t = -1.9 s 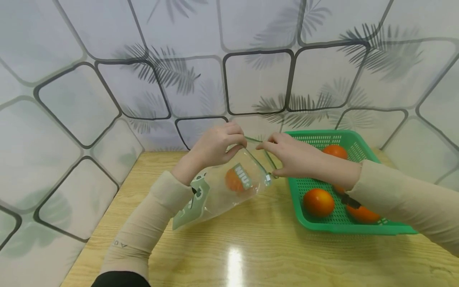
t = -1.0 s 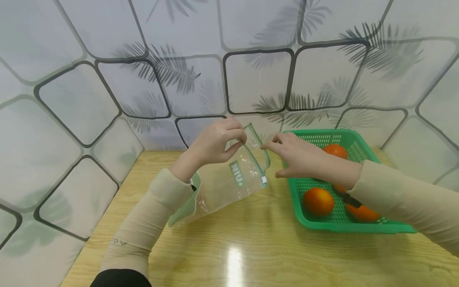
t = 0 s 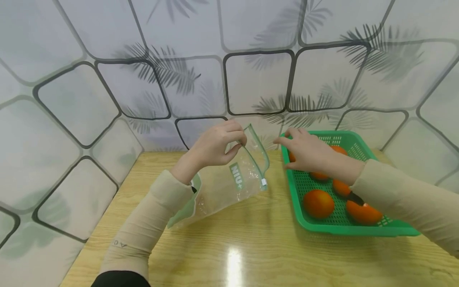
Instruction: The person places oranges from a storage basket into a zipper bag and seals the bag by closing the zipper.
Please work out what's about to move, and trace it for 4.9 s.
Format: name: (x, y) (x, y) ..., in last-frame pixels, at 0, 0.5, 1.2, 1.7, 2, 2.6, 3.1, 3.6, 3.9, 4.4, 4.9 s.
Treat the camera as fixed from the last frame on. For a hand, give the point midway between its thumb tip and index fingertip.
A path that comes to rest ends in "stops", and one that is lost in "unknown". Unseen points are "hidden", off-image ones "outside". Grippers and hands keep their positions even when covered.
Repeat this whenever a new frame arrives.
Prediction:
right hand: (279, 155) (286, 149) (294, 147) (296, 149) (296, 150) (296, 155) (296, 155) stops

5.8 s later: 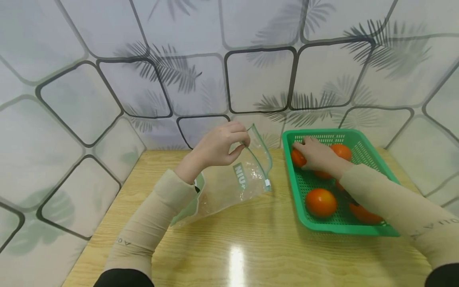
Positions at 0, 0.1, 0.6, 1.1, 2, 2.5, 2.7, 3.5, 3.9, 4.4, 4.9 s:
orange: (301, 156) (301, 156) (301, 154) (302, 154) (300, 154) (298, 151) (297, 147) (286, 141) (280, 142) (276, 148) (274, 152)
right hand: (297, 157) (297, 157) (297, 156) (298, 156) (295, 156) (295, 153) (294, 150) (282, 144) (276, 146) (273, 152) (270, 157)

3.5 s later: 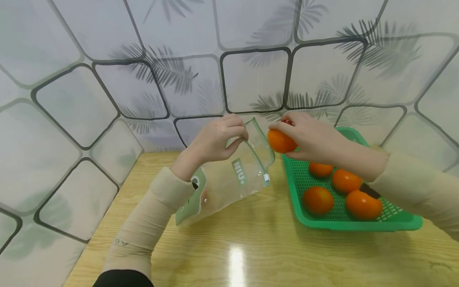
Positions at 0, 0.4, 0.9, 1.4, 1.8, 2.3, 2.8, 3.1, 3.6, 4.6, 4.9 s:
orange: (282, 140) (276, 140) (272, 146) (270, 150) (271, 155) (271, 158) (272, 158) (261, 163) (212, 183) stops
right hand: (278, 143) (272, 145) (269, 151) (266, 155) (266, 160) (266, 163) (266, 164) (265, 162) (267, 163) (274, 164) (278, 161)

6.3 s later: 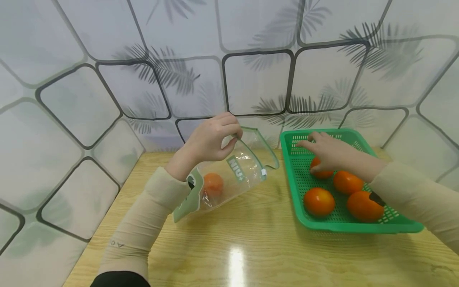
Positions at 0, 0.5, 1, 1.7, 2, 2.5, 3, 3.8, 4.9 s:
orange: (322, 167) (322, 167) (322, 167) (322, 167) (322, 167) (320, 166) (320, 167) (321, 162) (312, 156)
right hand: (304, 159) (310, 160) (316, 162) (318, 165) (316, 167) (316, 166) (316, 167) (318, 162) (308, 158)

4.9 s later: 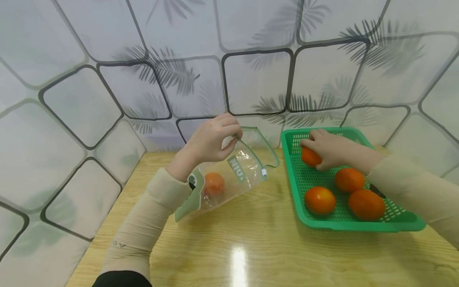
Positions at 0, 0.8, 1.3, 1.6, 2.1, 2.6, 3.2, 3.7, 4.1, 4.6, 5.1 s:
orange: (313, 155) (310, 152) (306, 151) (300, 149) (288, 156) (282, 157) (277, 158) (273, 158) (271, 158) (230, 183) (214, 192)
right hand: (309, 157) (304, 153) (301, 152) (297, 152) (285, 160) (280, 160) (274, 161) (270, 160) (267, 162) (269, 160) (273, 160)

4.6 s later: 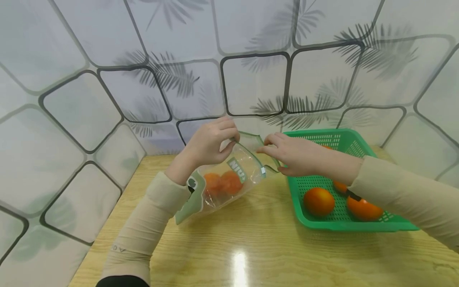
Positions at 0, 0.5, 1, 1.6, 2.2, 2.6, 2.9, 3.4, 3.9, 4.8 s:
orange: (229, 183) (213, 192) stops
right hand: (267, 160) (272, 161) (278, 160) (283, 158) (292, 156) (298, 155) (303, 154) (309, 155) (314, 155) (316, 157)

